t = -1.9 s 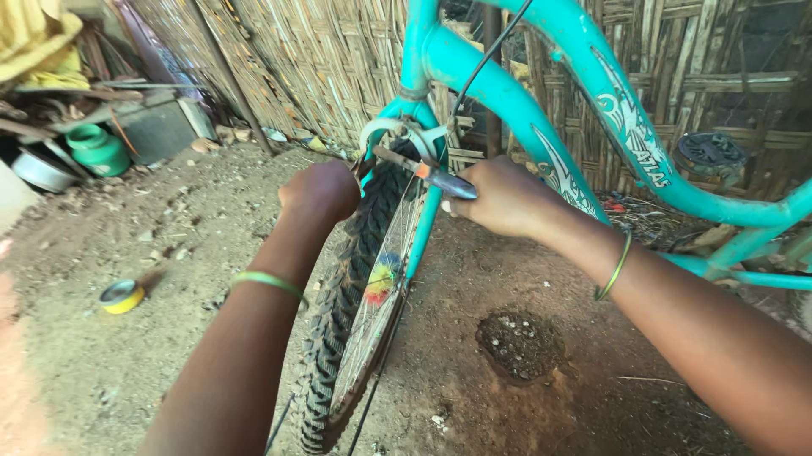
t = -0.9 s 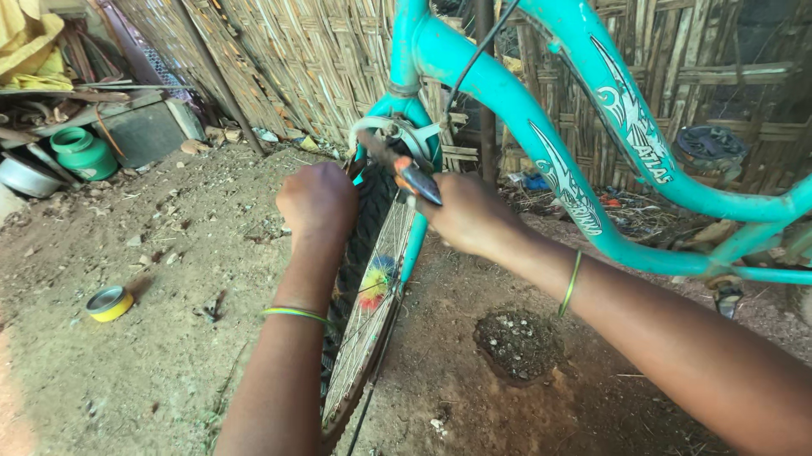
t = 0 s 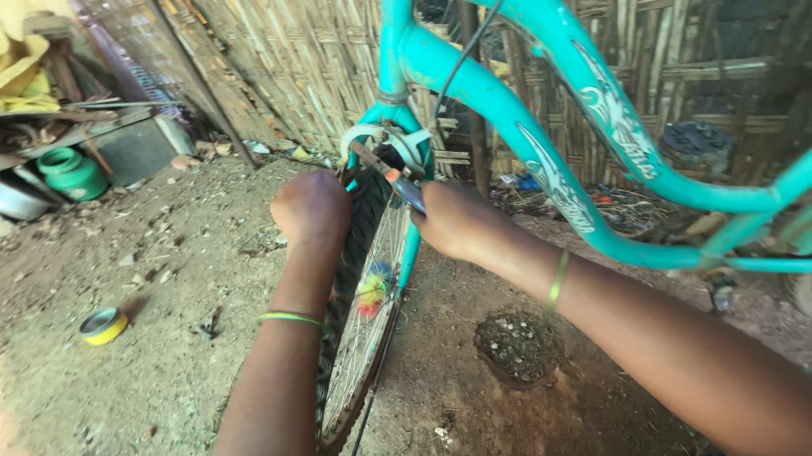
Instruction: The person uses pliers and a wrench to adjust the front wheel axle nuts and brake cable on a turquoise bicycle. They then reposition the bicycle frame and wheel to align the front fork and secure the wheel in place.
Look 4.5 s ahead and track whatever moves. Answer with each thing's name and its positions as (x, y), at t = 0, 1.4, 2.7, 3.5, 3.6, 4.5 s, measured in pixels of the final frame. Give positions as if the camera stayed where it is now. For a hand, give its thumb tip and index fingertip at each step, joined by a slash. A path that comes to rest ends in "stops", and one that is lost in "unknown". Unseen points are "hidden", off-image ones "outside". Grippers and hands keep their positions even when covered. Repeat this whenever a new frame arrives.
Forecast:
pliers with orange and black handles: (393, 177) (382, 184) (372, 238) (423, 250) (482, 280) hidden
small silver wrench: (343, 171) (325, 186) (241, 208) (357, 236) (430, 247) hidden
left hand: (325, 183)/(325, 193) (303, 192)/(300, 196) (252, 215)/(283, 217) (327, 264)/(322, 224) (333, 262)/(304, 220) (371, 287)/(317, 213)
right hand: (416, 218)/(433, 216) (411, 225)/(423, 221) (374, 259)/(360, 253) (376, 311)/(401, 292) (419, 311)/(445, 304) (469, 386)/(472, 386)

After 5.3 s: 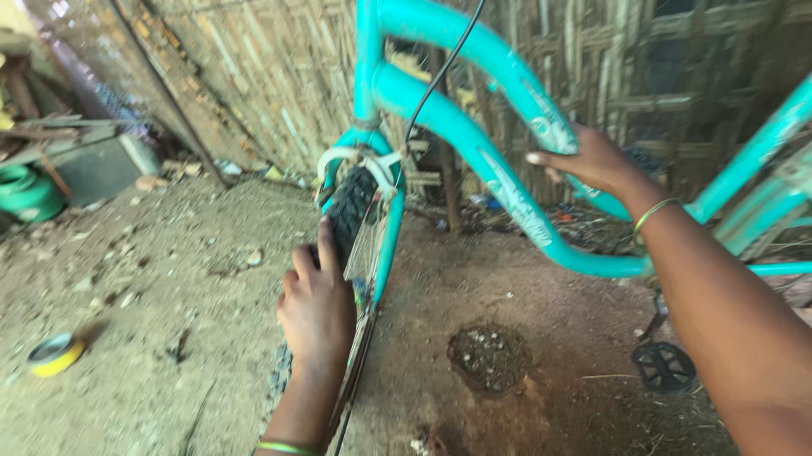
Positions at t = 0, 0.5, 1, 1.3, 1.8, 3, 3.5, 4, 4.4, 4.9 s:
turquoise bicycle: (514, 200) (511, 201) (507, 204) (495, 200) (491, 203) (493, 214) (484, 220) (473, 217) (482, 210) (490, 222)
left hand: (330, 279)/(319, 220) (316, 251)/(296, 198) (308, 224)/(288, 180) (278, 226)/(265, 177) (279, 222)/(264, 180) (314, 104)/(317, 88) (355, 103)/(310, 76) (436, 159)/(397, 168) (453, 157)/(408, 161) (467, 159)/(421, 164)
right hand: (534, 163)/(546, 155) (534, 164)/(549, 165) (529, 163)/(547, 168) (518, 166)/(535, 166) (508, 165)/(525, 170) (519, 195)/(533, 190) (515, 194)/(533, 189) (516, 192)/(534, 137) outside outside

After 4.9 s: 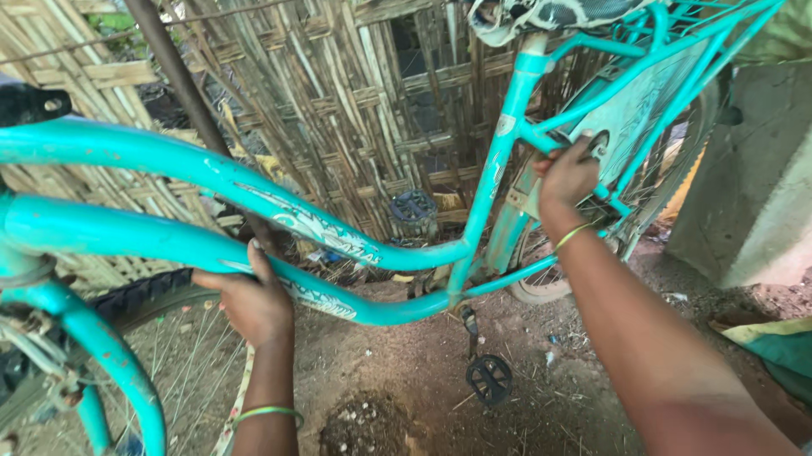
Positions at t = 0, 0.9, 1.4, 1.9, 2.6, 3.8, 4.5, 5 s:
turquoise bicycle: (311, 291) (299, 299) (301, 299) (237, 331) (222, 355) (245, 336) (194, 366) (163, 410)
left hand: (254, 243)/(200, 263) (239, 242)/(236, 248) (237, 243)/(232, 249) (140, 276)/(141, 279) (113, 306)/(96, 306) (153, 287)/(142, 291) outside outside
right hand: (587, 136)/(560, 157) (478, 141)/(486, 164) (481, 146)/(487, 166) (414, 156)/(425, 177) (395, 173)/(408, 190) (417, 240)/(415, 223) (259, 348)/(229, 292) (41, 283)/(96, 236)

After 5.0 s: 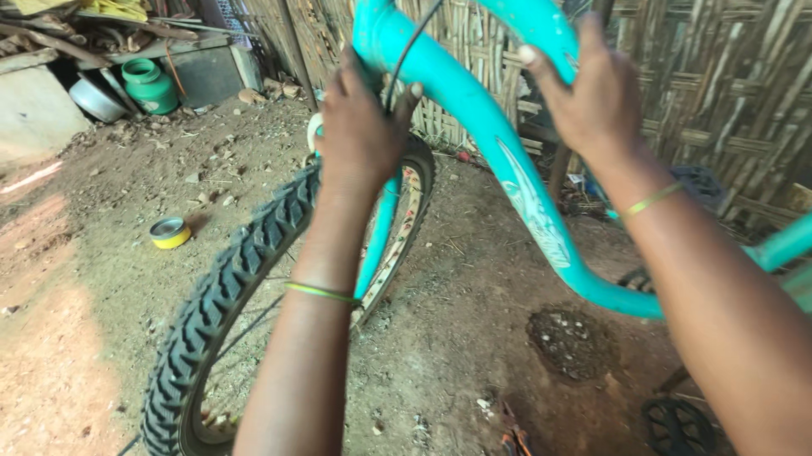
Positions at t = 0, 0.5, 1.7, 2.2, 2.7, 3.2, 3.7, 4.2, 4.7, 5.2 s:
turquoise bicycle: (533, 209) (533, 216) (547, 208) (533, 211) (531, 211) (531, 205) (522, 192) (520, 196) (521, 192) (530, 193)
left hand: (418, 96)/(339, 49) (403, 175)/(324, 97) (336, 226)/(294, 191) (294, 180)/(278, 151) (302, 153)/(271, 139) (304, 148)/(225, 174) (320, 122)/(216, 166) (313, 114)/(228, 124) (302, 136)/(243, 123) (342, 189)/(297, 152)
right hand: (530, 63)/(573, 42) (530, 79)/(574, 71) (552, 81)/(580, 54) (527, 71)/(566, 65) (513, 65)/(559, 63) (521, 64)/(565, 55) (522, 53)/(562, 37) (513, 50)/(550, 24) (512, 49)/(551, 34) (532, 63)/(565, 51)

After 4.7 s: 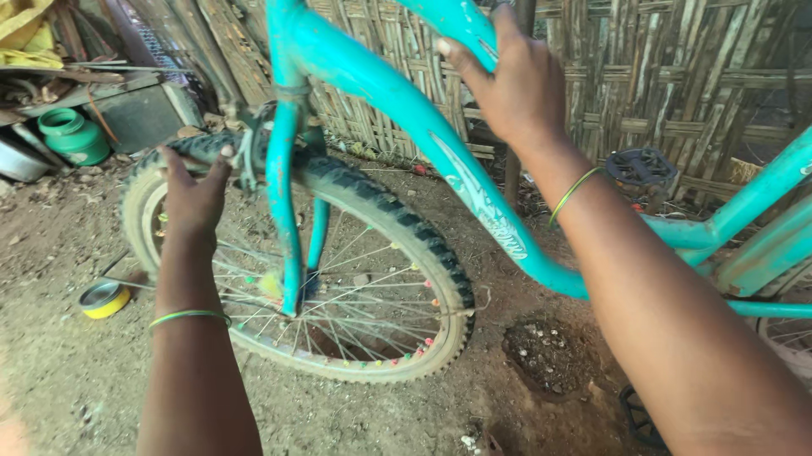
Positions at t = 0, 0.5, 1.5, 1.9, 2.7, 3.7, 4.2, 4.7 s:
turquoise bicycle: (480, 200) (489, 206) (480, 197) (518, 217) stops
pliers with orange and black handles: outside outside outside outside outside (549, 420) (564, 434) (572, 451)
left hand: (230, 158)/(160, 148) (270, 218)/(217, 178) (388, 301)/(357, 270) (534, 308)/(489, 260) (495, 419)/(474, 400) outside outside unknown
right hand: (445, 48)/(487, 30) (469, 62)/(505, 48) (637, 257)/(652, 206) (580, 268)/(568, 255) (519, 350)/(520, 365) (536, 436)/(569, 427) (560, 447)/(579, 437) (515, 416)/(520, 409)

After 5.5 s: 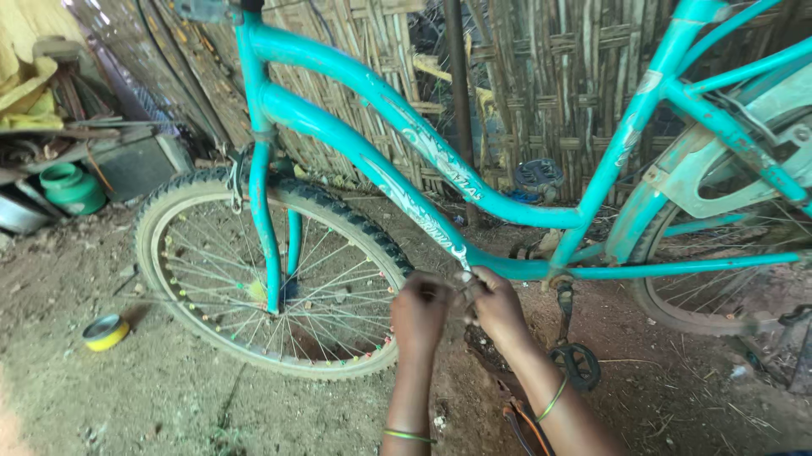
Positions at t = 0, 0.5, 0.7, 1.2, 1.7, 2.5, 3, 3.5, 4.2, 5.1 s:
small silver wrench: (466, 269) (433, 267) (429, 264) (422, 272) (357, 208) (310, 159) (322, 162) (332, 165) hidden hidden
left hand: (446, 288)/(443, 286) (425, 231)/(421, 247) (422, 229)/(406, 237) (322, 175)/(274, 135) (288, 197)/(247, 169) (290, 203)/(254, 175) (296, 202)/(256, 172) (299, 210)/(261, 173) stops
right hand: (463, 280)/(452, 280) (437, 288)/(428, 288) (438, 287)/(427, 285) (429, 291)/(429, 293) (355, 192)/(357, 188) (313, 194)/(325, 173) (311, 185)/(329, 166) (339, 190)/(343, 174) (307, 179)/(321, 158) (315, 177)/(321, 167)

